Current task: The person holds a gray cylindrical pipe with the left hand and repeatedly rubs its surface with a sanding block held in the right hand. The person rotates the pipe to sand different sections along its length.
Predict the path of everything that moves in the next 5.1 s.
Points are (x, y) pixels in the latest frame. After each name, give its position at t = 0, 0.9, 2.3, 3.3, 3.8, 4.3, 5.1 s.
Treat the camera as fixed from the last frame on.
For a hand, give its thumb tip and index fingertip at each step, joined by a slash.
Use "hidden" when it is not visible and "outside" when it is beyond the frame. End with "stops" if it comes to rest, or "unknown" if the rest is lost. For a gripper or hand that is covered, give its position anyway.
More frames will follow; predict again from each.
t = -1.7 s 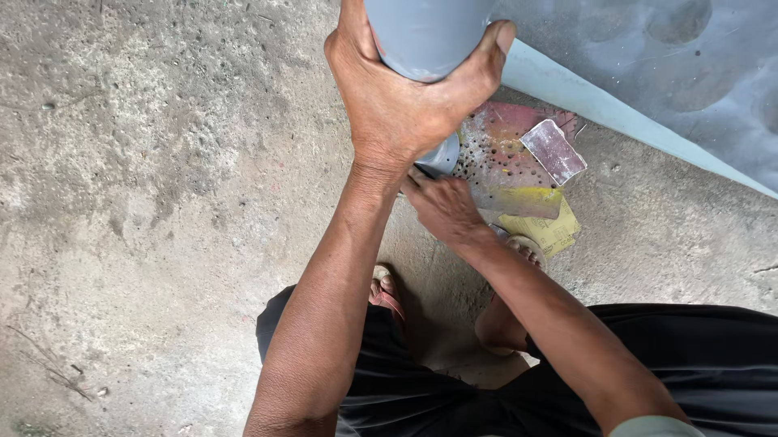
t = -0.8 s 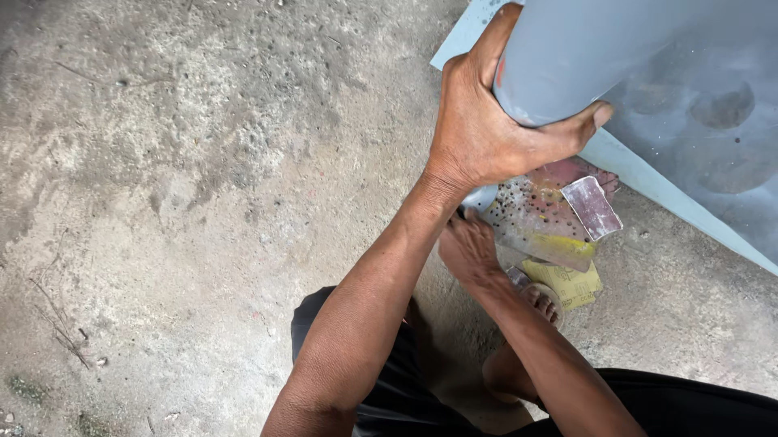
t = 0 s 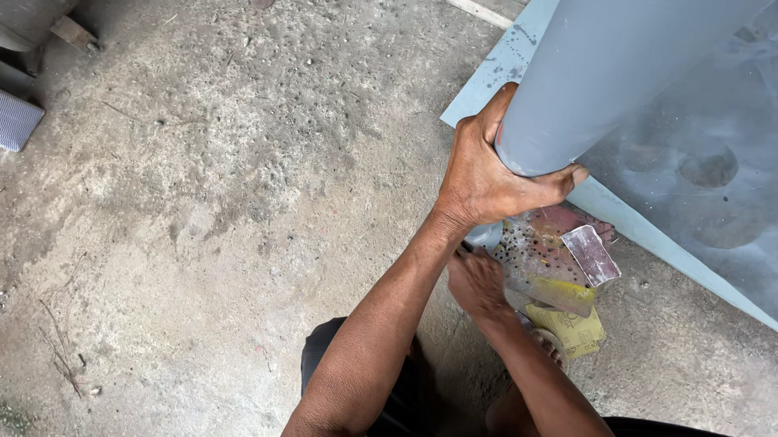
gray pipe with flange: (553, 121) (542, 139) (515, 142) (503, 179) (506, 175) (495, 180) (489, 175)
dark gray sanding block: (466, 248) (425, 232) (455, 250) (453, 272) (442, 262) (441, 263) (443, 246)
left hand: (581, 176)/(554, 108) (567, 182)/(533, 124) (540, 197)/(533, 134) (536, 224)/(526, 159) (528, 223)/(519, 149) (520, 216)/(502, 131) (530, 209)/(504, 144)
right hand: (455, 262)/(455, 260) (453, 263)/(450, 260) (467, 270)/(451, 248) (461, 292)/(443, 269) (458, 283)/(451, 262) (459, 281)/(447, 260) (443, 269)/(443, 270)

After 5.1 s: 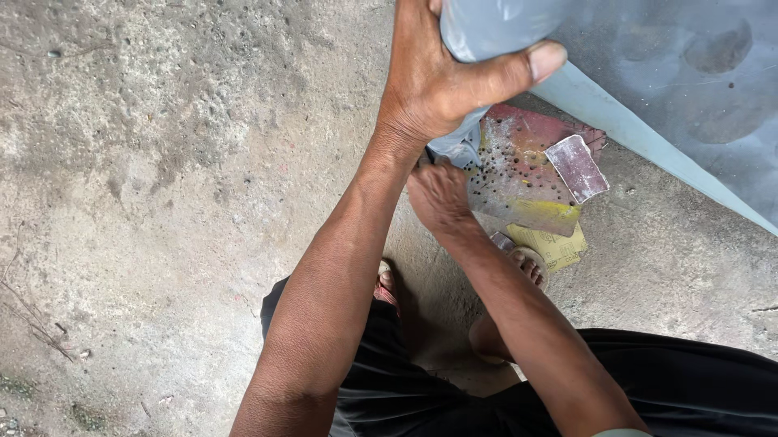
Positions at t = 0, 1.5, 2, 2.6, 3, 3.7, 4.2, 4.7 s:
gray pipe with flange: (492, 30) hidden (375, 77) (398, 100) (256, 34) outside outside outside
dark gray sanding block: (430, 155) (492, 203) (482, 208) (498, 212) (468, 151) (448, 83) (446, 89) (443, 53)
right hand: (431, 181)/(432, 182) (485, 209)/(485, 188) (494, 203)/(487, 187) (512, 219)/(502, 194) (456, 180)/(478, 139) (440, 105)/(444, 78) (443, 99)/(438, 79) (444, 52)/(439, 21)

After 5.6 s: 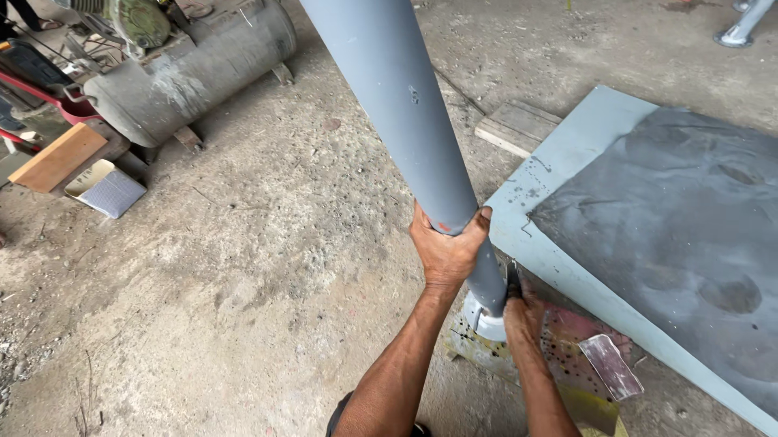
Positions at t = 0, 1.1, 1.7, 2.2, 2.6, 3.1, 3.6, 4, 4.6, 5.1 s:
gray pipe with flange: (440, 182) (362, 199) (371, 211) (380, 222) (367, 215) (345, 215) (321, 217) (377, 215) (388, 221) (427, 223)
dark gray sanding block: (513, 282) (499, 302) (490, 280) (498, 322) (490, 313) (458, 332) (482, 261) (481, 338) (497, 299) (502, 325)
left hand: (485, 210)/(458, 202) (408, 199)/(402, 203) (413, 208)/(398, 205) (421, 216)/(407, 214) (410, 207)/(406, 209) (380, 207)/(352, 201) (357, 205)/(342, 201) (416, 206)/(380, 195) (426, 214)/(424, 216) (460, 229)/(441, 217)
right hand: (513, 291)/(508, 283) (497, 302)/(502, 281) (495, 286)/(495, 269) (501, 331)/(508, 308) (491, 311)/(499, 288) (465, 331)/(482, 314) (486, 265)/(492, 244) (487, 342)/(500, 325) (497, 309)/(502, 289) (500, 337)/(503, 324)

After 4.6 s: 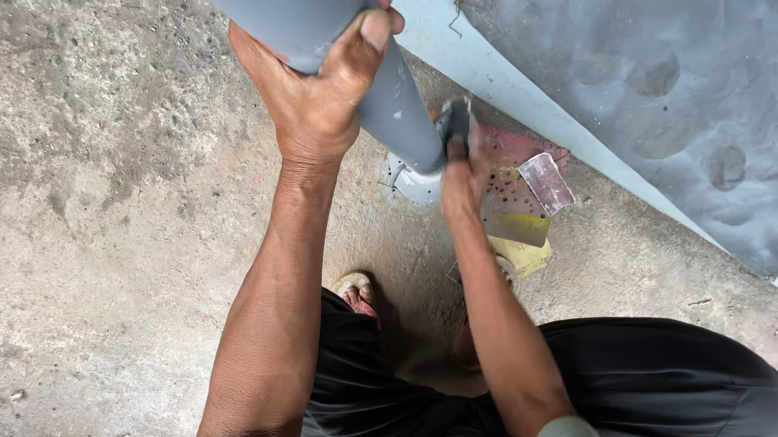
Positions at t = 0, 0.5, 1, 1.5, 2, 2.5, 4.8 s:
gray pipe with flange: (310, 30) (378, 25) (451, 156) (465, 110) (488, 77) (510, 59) hidden
dark gray sanding block: (455, 125) (460, 154) (472, 190) (435, 210) (424, 194) (405, 202) (423, 187)
left hand: (384, 3)/(374, 9) (437, 29)/(397, 8) (565, 87)/(521, 13) (511, 171)/(472, 76) (519, 142)/(497, 39) (505, 135)/(485, 6) unknown
right hand: (456, 138)/(459, 112) (459, 167)/(461, 152) (468, 203)/(473, 175) (427, 226)/(426, 189) (442, 221)/(423, 200) (426, 220)/(407, 204) (437, 211)/(420, 193)

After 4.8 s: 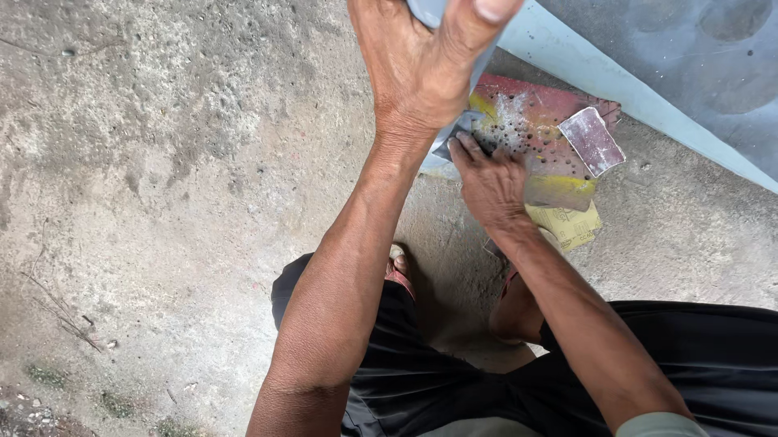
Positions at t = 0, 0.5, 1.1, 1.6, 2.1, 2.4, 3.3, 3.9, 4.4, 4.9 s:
gray pipe with flange: hidden outside outside (441, 6) (444, 18) (457, 4) (456, 13) (448, 14) (445, 30) (442, 18)
dark gray sanding block: (455, 142) (449, 159) (464, 150) (457, 157) (471, 146) (460, 167) (480, 127) (472, 156) (467, 162) (447, 154)
right hand: (469, 167)/(451, 148) (476, 164)/(448, 147) (476, 167)/(453, 143) (465, 181)/(434, 160) (482, 166)/(451, 139) (479, 172)/(445, 145) (483, 155)/(453, 140) (473, 185)/(444, 165) (456, 189)/(443, 177) (469, 181)/(446, 157)

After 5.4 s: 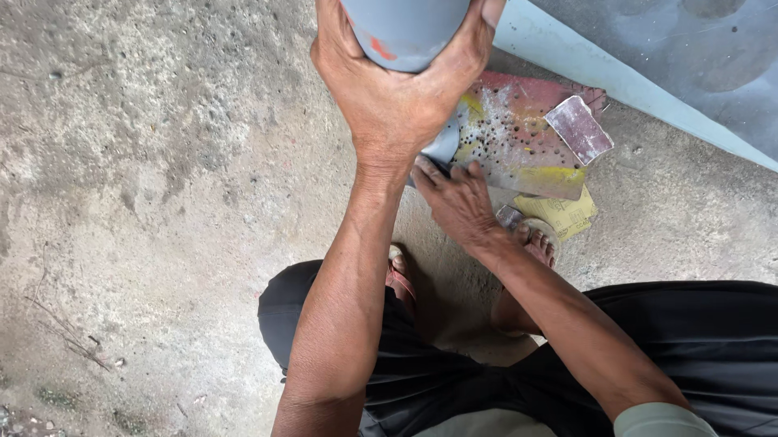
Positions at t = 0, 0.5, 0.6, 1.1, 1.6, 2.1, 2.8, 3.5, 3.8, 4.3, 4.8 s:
gray pipe with flange: (405, 33) (426, 23) (444, 25) (450, 24) (420, 11) (402, 20) (420, 4) (405, 0) (405, 14) (410, 16) (407, 25)
dark gray sanding block: (428, 168) hidden hidden hidden (447, 157) (449, 152) (459, 126) (459, 121) (456, 133) (438, 166) (453, 148)
left hand: (495, 19)/outside (503, 20)/outside (512, 21)/outside (520, 11)/outside (507, 11)/outside (500, 43)/(456, 26) (505, 40)/outside (482, 45)/(455, 1) (495, 36)/(455, 8) (493, 31)/(430, 4) (500, 46)/outside
right hand: (436, 187)/(417, 175) (411, 178)/(419, 180) (418, 180)/(418, 180) (476, 158)/(456, 144) (465, 155)/(444, 145) (464, 168)/(438, 159) (471, 144)/(448, 131) (469, 148)/(451, 135) (466, 161)/(446, 144) (459, 165)/(439, 152) (472, 166)/(440, 157)

